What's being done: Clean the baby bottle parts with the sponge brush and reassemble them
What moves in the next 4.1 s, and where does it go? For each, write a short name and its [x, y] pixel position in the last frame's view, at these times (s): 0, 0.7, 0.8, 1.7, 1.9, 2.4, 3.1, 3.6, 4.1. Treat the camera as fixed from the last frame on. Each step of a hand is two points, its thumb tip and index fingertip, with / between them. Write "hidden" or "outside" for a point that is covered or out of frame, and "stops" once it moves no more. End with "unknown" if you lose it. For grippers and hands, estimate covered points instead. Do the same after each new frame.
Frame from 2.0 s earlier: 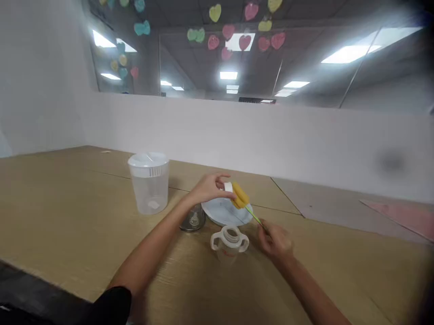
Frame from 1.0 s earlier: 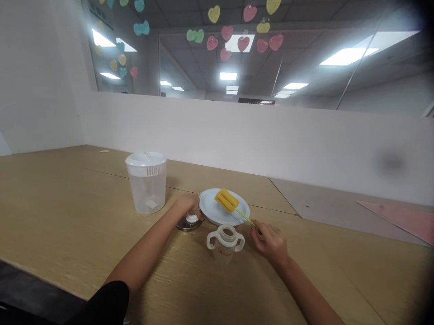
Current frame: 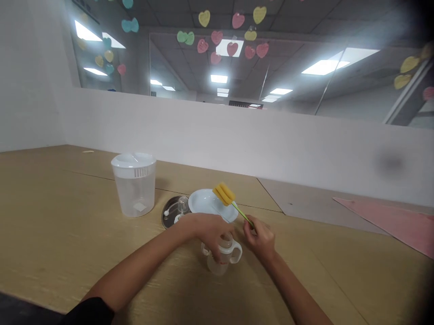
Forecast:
yellow sponge brush with green handle: [234, 204] [224, 204] [223, 205] [223, 207] [230, 205] [246, 201] [243, 212] [241, 217] [240, 215]
clear baby bottle with white handles: [220, 255] [198, 186] [198, 186] [201, 185] [189, 178] [198, 179] [223, 220] [216, 245] [211, 239]
left hand: [222, 260]/[231, 238] [204, 187]/[210, 180] [201, 187]/[209, 181] [203, 187]/[213, 184] [197, 182]/[204, 180] [199, 186]/[202, 167] [223, 228]/[232, 208] [217, 253]/[224, 233] [214, 245]/[218, 223]
right hand: [247, 221]/[245, 217] [241, 223]/[235, 213] [240, 223]/[233, 214] [238, 223]/[233, 215] [243, 221]/[239, 214] [254, 215]/[252, 209] [249, 221]/[248, 220] [246, 226]/[247, 228] [245, 221]/[245, 216]

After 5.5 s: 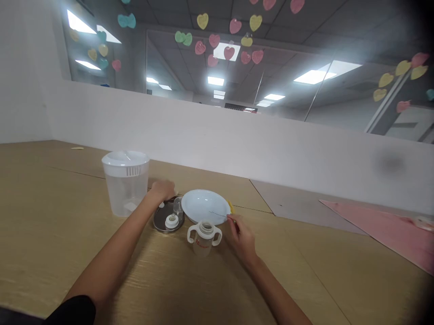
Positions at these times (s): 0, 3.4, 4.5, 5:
clear nipple with straw: [163, 202] hidden [203, 204] [204, 200]

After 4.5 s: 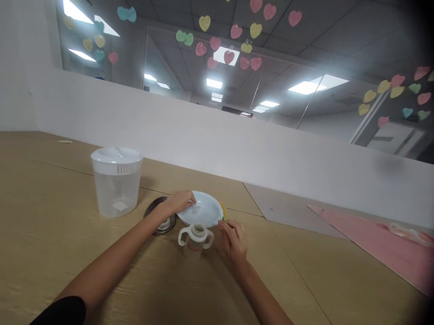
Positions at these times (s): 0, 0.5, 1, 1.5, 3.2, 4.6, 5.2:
white screw collar ring: [164, 224] hidden hidden hidden hidden [219, 242] [221, 232]
clear nipple with straw: [195, 205] [197, 200] [216, 194] [220, 210] [199, 228] [215, 234] [215, 225]
thin wire straw brush: [216, 221] [212, 215] [213, 215] hidden [207, 213] hidden hidden
left hand: [192, 203]/[196, 204] [199, 198]/[200, 205] [211, 196]/[212, 206] [215, 212]/[215, 222] unknown
right hand: [224, 227]/[218, 221] [227, 218]/[223, 217] [227, 217]/[222, 217] [225, 218]/[221, 218] [227, 220]/[224, 212] [213, 254]/[233, 238] [210, 235]/[225, 226]

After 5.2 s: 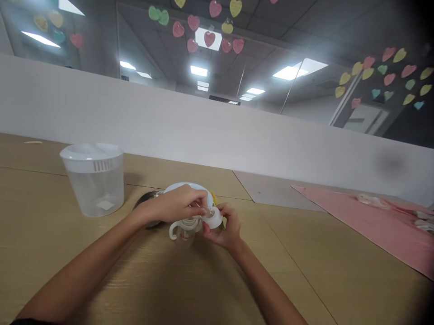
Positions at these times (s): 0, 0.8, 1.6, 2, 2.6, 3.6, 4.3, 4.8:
white screw collar ring: [214, 218] [211, 220] [196, 214] [195, 215] hidden [196, 216] stops
clear nipple with straw: [208, 213] [203, 213] [197, 207] [196, 208] hidden [198, 211] stops
left hand: [209, 211]/[201, 213] [197, 216]/[204, 205] [188, 232]/[189, 222] [188, 232]/[187, 225] stops
right hand: [204, 223]/[216, 212] [205, 225]/[213, 208] [195, 219]/[198, 207] [197, 220]/[198, 209] unknown

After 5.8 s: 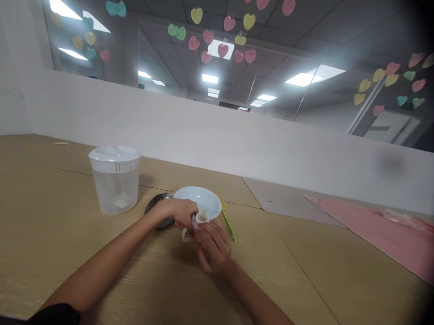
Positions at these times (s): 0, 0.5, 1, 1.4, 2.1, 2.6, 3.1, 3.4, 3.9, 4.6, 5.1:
clear dome bottle cap: hidden hidden hidden hidden [169, 204] [184, 187] [201, 211] stops
left hand: [192, 235]/[189, 229] [194, 237]/[192, 230] [194, 235]/[192, 229] [193, 235]/[187, 226] [170, 207]/[174, 199] [184, 188]/[186, 180] [203, 214]/[208, 208] stops
right hand: [202, 243]/[193, 230] [202, 224]/[210, 209] [202, 225]/[208, 211] [199, 224]/[207, 213] [202, 224]/[206, 213] [205, 224]/[208, 211] [203, 225]/[207, 211] [202, 225]/[205, 212] stops

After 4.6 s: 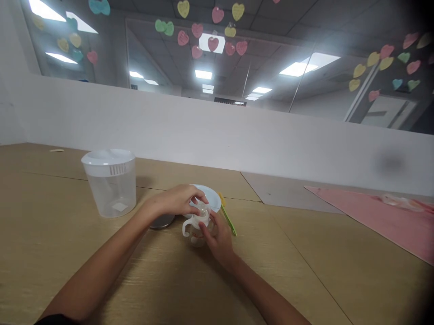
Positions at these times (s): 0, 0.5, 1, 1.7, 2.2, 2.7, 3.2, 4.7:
white screw collar ring: [202, 218] [202, 218] [202, 217] [203, 217] [203, 218] [200, 219] [199, 219] [200, 226]
clear dome bottle cap: [201, 208] [202, 209] [201, 209] [204, 213] [204, 213] [196, 195] [183, 204] hidden
left hand: [203, 212]/[207, 206] [202, 212]/[207, 205] [200, 213]/[205, 207] [199, 217]/[211, 210] [200, 221]/[210, 210] [199, 204]/[204, 188] [190, 204]/[184, 198] [215, 216]/[193, 212]
right hand: [202, 222]/[204, 209] [202, 222]/[204, 210] [201, 223]/[204, 211] [201, 223]/[205, 212] [201, 224]/[206, 212] [199, 226]/[204, 212] [199, 226]/[203, 211] [194, 229]/[208, 209]

